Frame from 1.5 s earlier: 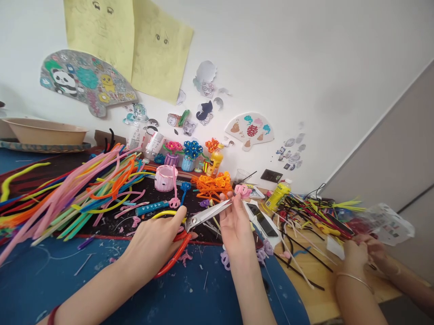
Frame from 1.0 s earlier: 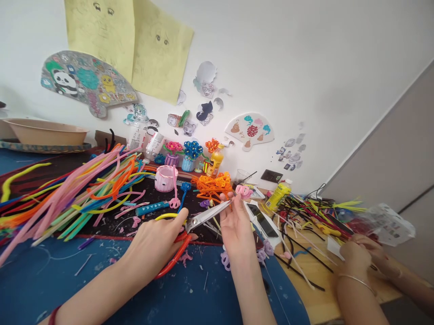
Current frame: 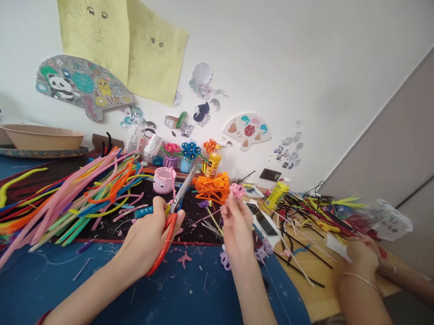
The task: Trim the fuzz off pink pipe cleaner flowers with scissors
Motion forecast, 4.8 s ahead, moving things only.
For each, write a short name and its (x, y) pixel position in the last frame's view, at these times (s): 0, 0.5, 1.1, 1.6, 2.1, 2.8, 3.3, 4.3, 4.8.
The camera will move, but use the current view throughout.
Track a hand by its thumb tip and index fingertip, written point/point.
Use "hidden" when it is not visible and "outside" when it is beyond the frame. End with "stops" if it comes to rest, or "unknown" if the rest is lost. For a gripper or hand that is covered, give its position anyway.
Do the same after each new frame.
scissors with red and yellow handles: (174, 208) (177, 211) (190, 225) stops
pink pipe cleaner flower: (237, 190) (241, 194) stops
left hand: (181, 212)/(170, 217) (184, 216)/(170, 216) (190, 236)/(180, 228) (190, 238)/(181, 229) (188, 237)/(178, 232) (188, 236)/(178, 230) (187, 236)/(178, 230) (188, 236)/(179, 228) (187, 235)/(180, 224)
right hand: (230, 194)/(230, 196) (232, 194)/(232, 198) (237, 194)/(235, 195) stops

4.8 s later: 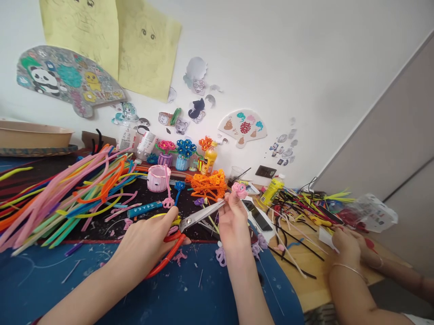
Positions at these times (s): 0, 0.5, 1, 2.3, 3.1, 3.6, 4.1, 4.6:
scissors with red and yellow handles: (184, 222) (185, 224) (184, 224) (183, 222) (184, 223) (176, 213) (159, 194) (176, 210)
pink pipe cleaner flower: (239, 190) (239, 190) (239, 190) (244, 190) (248, 191) (250, 197) (246, 199) (249, 200)
left hand: (182, 234)/(174, 223) (182, 235)/(173, 227) (181, 234)/(173, 226) (181, 232)/(174, 222) (184, 232)/(175, 218) (178, 218)/(164, 217) (166, 200)/(150, 197) (166, 217)/(163, 210)
right hand: (233, 193)/(233, 193) (233, 192)/(233, 193) (234, 192)/(233, 195) (238, 194)/(235, 197) stops

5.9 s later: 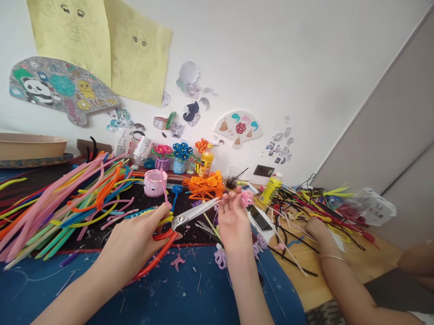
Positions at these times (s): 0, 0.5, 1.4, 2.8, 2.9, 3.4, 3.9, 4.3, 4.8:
scissors with red and yellow handles: (176, 222) (171, 213) (178, 222) (179, 225) (179, 225) (180, 226) stops
left hand: (175, 230)/(165, 224) (173, 224)/(163, 216) (175, 232)/(169, 220) (177, 235)/(172, 221) (177, 236)/(172, 224) (180, 239)/(167, 236) (178, 239)/(170, 232) (180, 239)/(167, 238) (181, 241)/(168, 239)
right hand: (238, 193)/(238, 190) (238, 194)/(239, 192) (232, 194)/(232, 196) stops

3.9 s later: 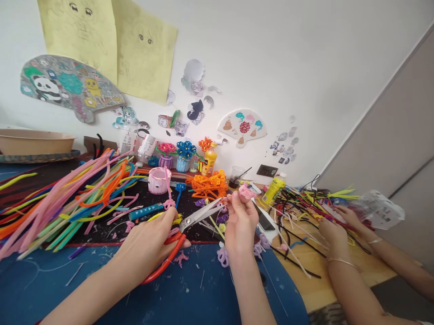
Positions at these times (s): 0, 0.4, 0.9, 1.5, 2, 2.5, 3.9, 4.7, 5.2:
left hand: (182, 236)/(174, 229) (184, 236)/(171, 235) (184, 237)/(172, 236) (184, 237)/(173, 234) (183, 238)/(171, 238) (184, 240)/(172, 238) (185, 239)/(172, 236) (187, 240)/(173, 239) (186, 241)/(173, 240)

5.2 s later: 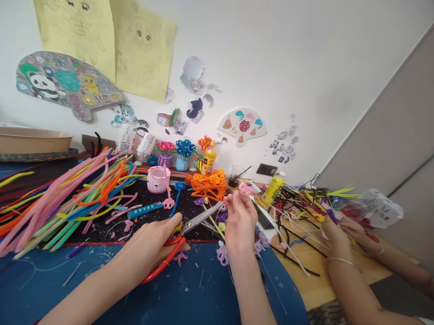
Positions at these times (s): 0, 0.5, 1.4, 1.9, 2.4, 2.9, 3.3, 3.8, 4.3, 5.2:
scissors with red and yellow handles: (186, 227) (186, 227) (173, 206) (177, 214) stops
pink pipe cleaner flower: (246, 190) (246, 190) (240, 188) (245, 190) (242, 189) stops
left hand: (185, 240)/(172, 239) (186, 241)/(173, 240) (177, 216)/(167, 211) (175, 223)/(166, 214) (168, 221)/(167, 213) (168, 222)/(166, 214) (174, 221)/(166, 211) (163, 220)/(167, 213) (174, 221)/(168, 211) (170, 222)/(167, 215)
right hand: (235, 192)/(238, 196) (235, 192)/(238, 196) (231, 190)/(230, 192) (237, 190)/(234, 195) (237, 190)/(235, 195) (236, 190)/(235, 194) (235, 190)/(233, 195) (233, 190)/(234, 197) (234, 190)/(234, 197) (234, 189)/(229, 194)

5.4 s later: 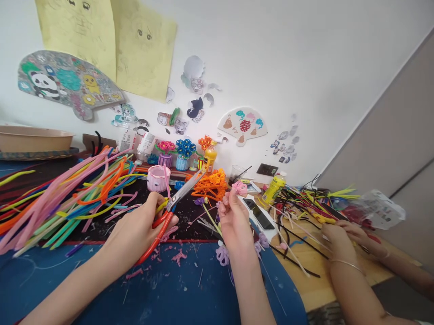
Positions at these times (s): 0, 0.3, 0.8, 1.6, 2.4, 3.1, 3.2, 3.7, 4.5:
scissors with red and yellow handles: (171, 203) (178, 216) (184, 225) (179, 216) (185, 225) (183, 219) (179, 216) (186, 226) (177, 212)
pink pipe cleaner flower: (239, 189) (246, 194) stops
left hand: (175, 216)/(163, 212) (181, 227)/(173, 218) (183, 238)/(174, 232) (182, 231)/(175, 220) (182, 238)/(174, 234) (183, 232)/(173, 228) (182, 230)/(173, 222) (186, 241)/(177, 237) (181, 225)/(172, 220)

